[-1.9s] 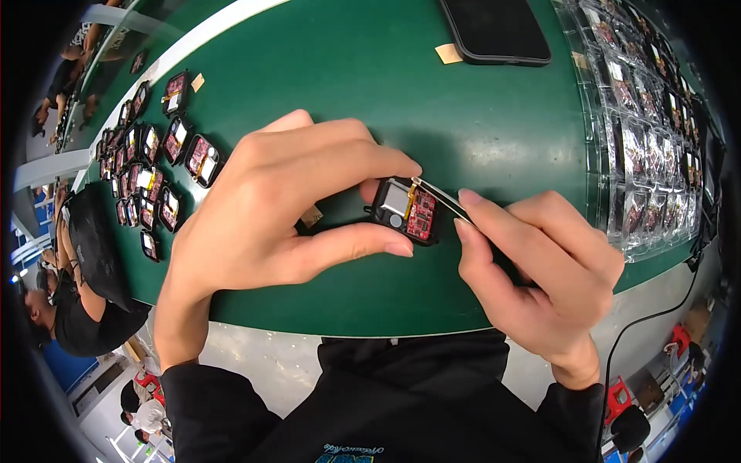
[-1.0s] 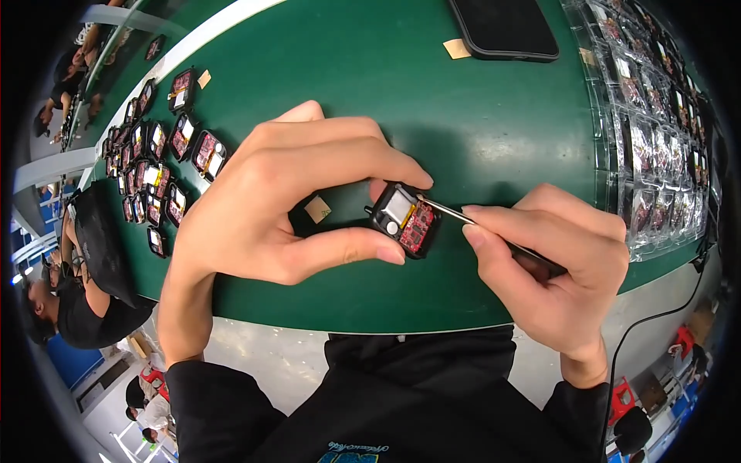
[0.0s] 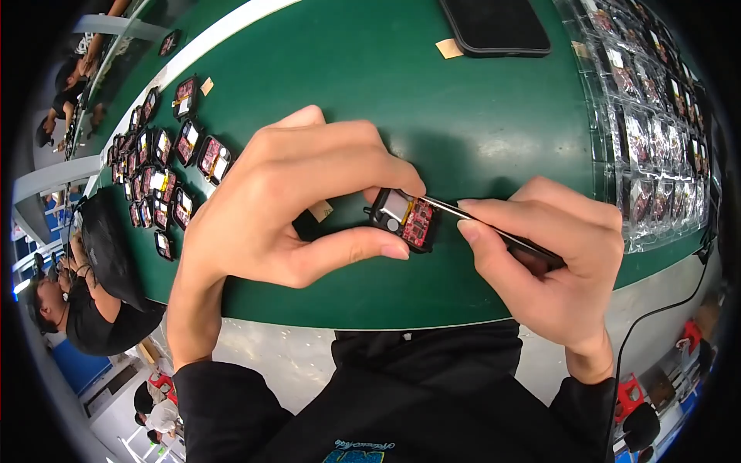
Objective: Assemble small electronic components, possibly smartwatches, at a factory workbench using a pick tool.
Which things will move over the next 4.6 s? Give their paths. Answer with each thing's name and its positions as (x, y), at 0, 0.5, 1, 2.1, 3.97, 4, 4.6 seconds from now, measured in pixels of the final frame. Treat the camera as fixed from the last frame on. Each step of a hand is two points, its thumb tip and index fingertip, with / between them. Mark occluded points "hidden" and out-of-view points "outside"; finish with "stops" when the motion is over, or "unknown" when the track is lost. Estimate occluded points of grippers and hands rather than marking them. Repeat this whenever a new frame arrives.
metal tweezers: (489, 227) (483, 227) (508, 213) (610, 234) (498, 217) (497, 217) (471, 207)
open black smartwatch case: (403, 220) (403, 219) (406, 213) (628, 239) hidden hidden hidden
open black smartwatch case: (169, 42) (169, 42) (169, 42) (197, 8) (422, 208) stops
left hand: (384, 264)/(391, 188) (385, 263)/(394, 188) (386, 257)/(403, 180) (229, 16)/(208, 1) (404, 259)/(420, 165) (404, 259)/(421, 164) (412, 254)/(415, 171)
right hand: (477, 225)/(470, 205) (478, 224)/(468, 206) (495, 216)/(502, 194) (569, 254)/(617, 195) (486, 221)/(481, 204) (486, 221)/(481, 204) (486, 222)/(481, 191)

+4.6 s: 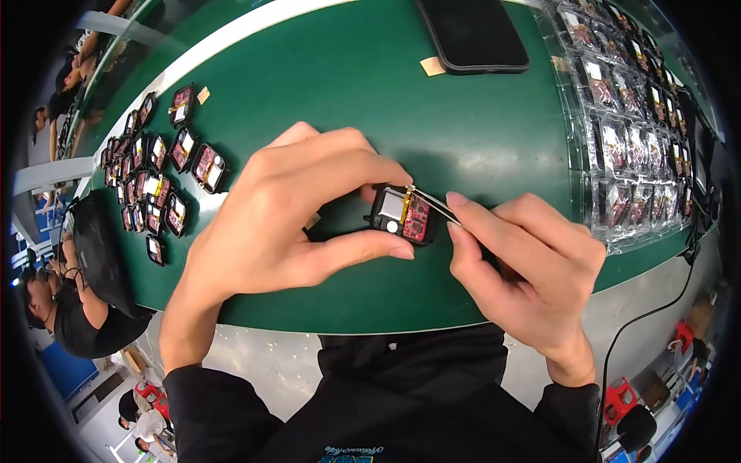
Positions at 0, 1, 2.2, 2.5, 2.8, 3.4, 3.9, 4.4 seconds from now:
metal tweezers: (452, 215) (452, 233) (425, 249) (445, 250) (466, 252) (513, 256) (481, 233) (455, 223)
open black smartwatch case: (402, 214) (391, 232) (415, 239) (665, 218) (672, 201) (680, 204) stops
open black smartwatch case: (210, 168) (210, 168) (210, 168) (202, 167) (209, 190) (370, 201) (380, 215) (382, 219)
left hand: (395, 261)/(399, 182) (375, 280)/(388, 202) (336, 232)/(378, 170) (225, 164)/(207, 129) (227, 182)/(214, 158) (371, 222)/(412, 158) (367, 255)/(385, 179) (372, 261)/(385, 180)
right hand: (466, 230)/(461, 200) (464, 238)/(449, 218) (406, 265)/(429, 211) (647, 224)/(674, 210) (669, 205)/(686, 205) (486, 262)/(488, 216) (465, 234)/(456, 204) (448, 227)/(444, 206)

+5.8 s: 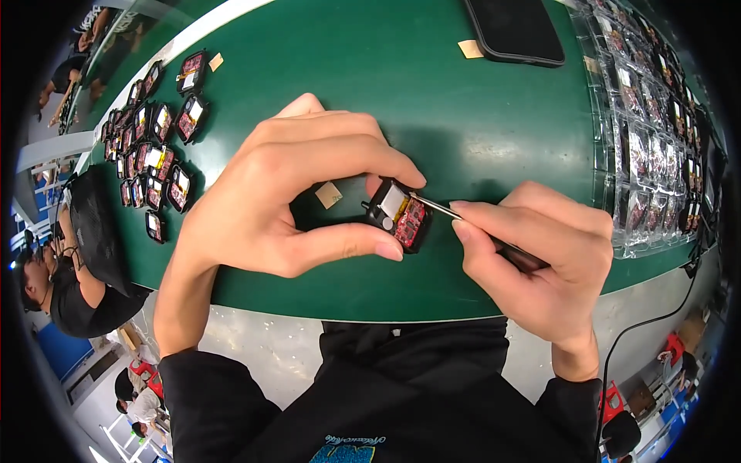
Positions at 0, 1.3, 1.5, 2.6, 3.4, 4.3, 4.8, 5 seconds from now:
metal tweezers: (472, 223) (478, 230) (478, 232) (566, 265) (670, 239) (485, 219) (467, 209) (460, 206)
open black smartwatch case: (398, 215) (397, 217) (398, 217) (545, 256) (678, 220) stops
open black smartwatch case: (192, 72) (192, 72) (192, 72) (192, 72) (392, 133) (412, 210) stops
left hand: (380, 268)/(395, 180) (383, 262)/(394, 188) (384, 257)/(399, 185) (193, 77)/(167, 55) (375, 176)/(392, 93) (388, 254)/(420, 171) (396, 251)/(408, 170) (393, 251)/(404, 170)
right hand: (471, 224)/(461, 204) (469, 225)/(458, 204) (474, 228)/(469, 211) (512, 271)/(573, 218) (665, 255)/(664, 237) (471, 221)/(474, 205) (476, 221)/(480, 193) (471, 219)/(472, 194)

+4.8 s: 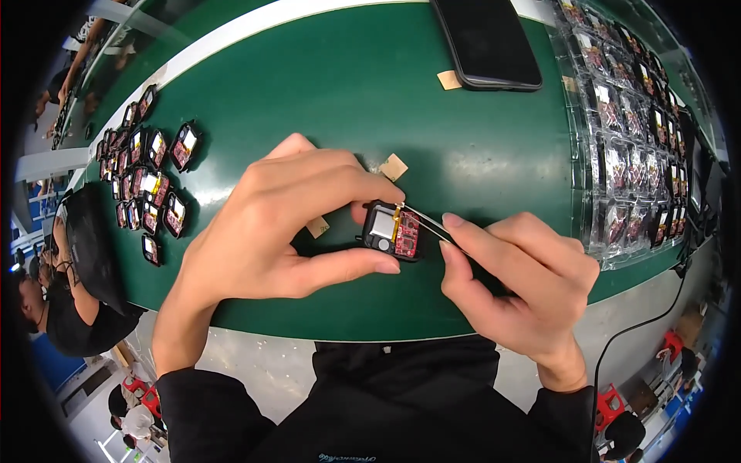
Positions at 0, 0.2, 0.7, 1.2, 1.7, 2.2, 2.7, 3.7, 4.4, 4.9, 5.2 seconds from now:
metal tweezers: (446, 234) (439, 231) (461, 249) (460, 252) (456, 253) (486, 240) (409, 253) hidden (480, 243) (465, 245) (466, 246)
open black smartwatch case: (393, 231) (392, 232) (385, 243) (386, 244) (385, 245) (388, 237) (385, 245) hidden (639, 231) stops
open black smartwatch case: (185, 146) (185, 146) (185, 146) (185, 146) (185, 146) (185, 146) (185, 146) (356, 174) (376, 198) (392, 237) (390, 234)
left hand: (381, 274)/(389, 199) (378, 274)/(386, 199) (366, 291)/(385, 205) (370, 287)/(387, 212) (372, 287)/(385, 218) (375, 273)/(395, 206) (326, 254)/(369, 198) (352, 225)/(398, 125) (365, 240)/(371, 161) (379, 282)/(392, 200) (380, 286)/(388, 195)
right hand: (456, 244)/(457, 219) (451, 242)/(449, 220) (457, 248)/(450, 229) (451, 249)/(446, 231) (447, 248)/(438, 231) (465, 250)/(472, 230) (386, 275)/(408, 231) (580, 240)/(594, 207) (471, 237)/(466, 216) (451, 243)/(455, 234) (451, 241)/(450, 225)

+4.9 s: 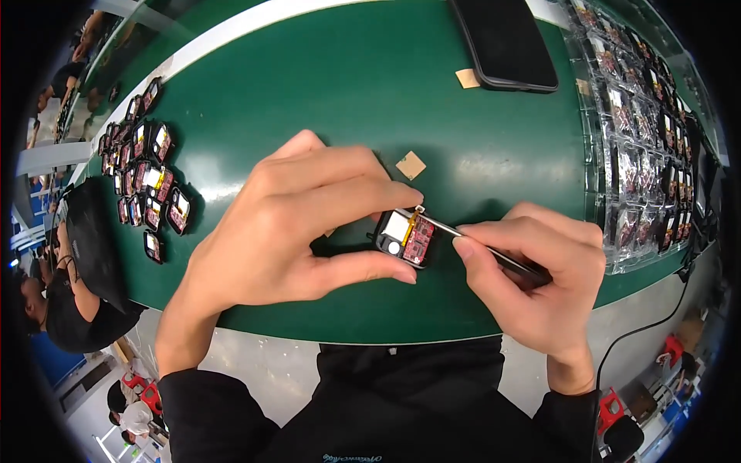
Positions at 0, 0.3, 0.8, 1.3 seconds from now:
metal tweezers: (480, 247) (482, 248) (456, 233) (471, 248)
left hand: (391, 284)/(408, 199) (393, 288)/(404, 195) (395, 281)/(397, 198) (379, 293)/(393, 204)
right hand: (466, 245)/(472, 236) (466, 243)/(466, 227) (465, 242)/(464, 217) (466, 249)/(462, 229)

